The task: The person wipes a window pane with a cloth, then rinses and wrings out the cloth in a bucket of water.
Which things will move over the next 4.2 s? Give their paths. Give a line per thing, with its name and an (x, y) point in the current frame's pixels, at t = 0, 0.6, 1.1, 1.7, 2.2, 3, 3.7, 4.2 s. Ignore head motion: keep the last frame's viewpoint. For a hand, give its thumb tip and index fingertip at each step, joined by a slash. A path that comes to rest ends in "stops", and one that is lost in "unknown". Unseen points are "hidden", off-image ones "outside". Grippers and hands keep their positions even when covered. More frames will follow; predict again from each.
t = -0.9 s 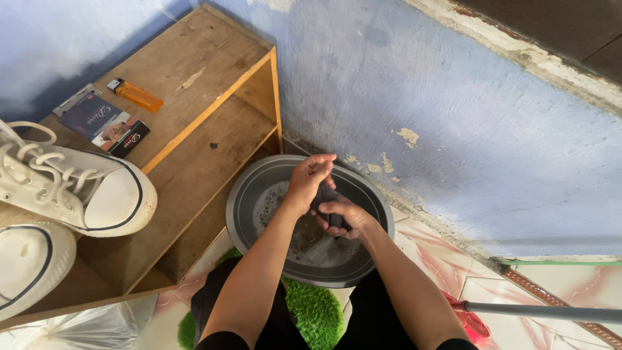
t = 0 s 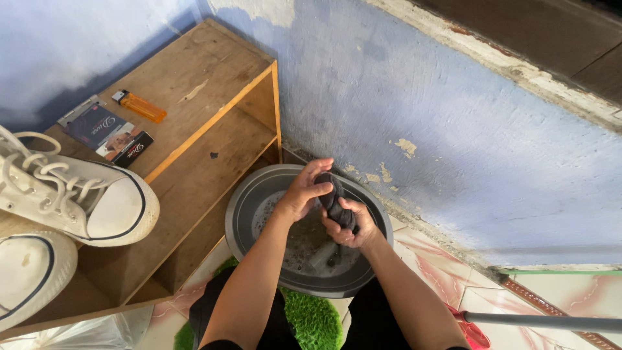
dark grey cloth: (334, 202) (320, 216) (324, 210) (322, 218) (313, 234) (309, 242) (346, 204) (378, 218)
left hand: (327, 184)/(329, 163) (317, 179)/(315, 182) (319, 176)/(319, 178) (324, 174)/(317, 183) (310, 202)/(295, 200) (308, 215)/(291, 211) (309, 174)/(295, 170) (244, 214)/(230, 199)
right hand: (337, 203)/(324, 215) (309, 229)/(319, 220) (319, 219)/(323, 217) (309, 234)/(317, 233) (310, 244)/(321, 244) (311, 253)/(317, 243) (350, 223)/(358, 208) (375, 236)/(384, 229)

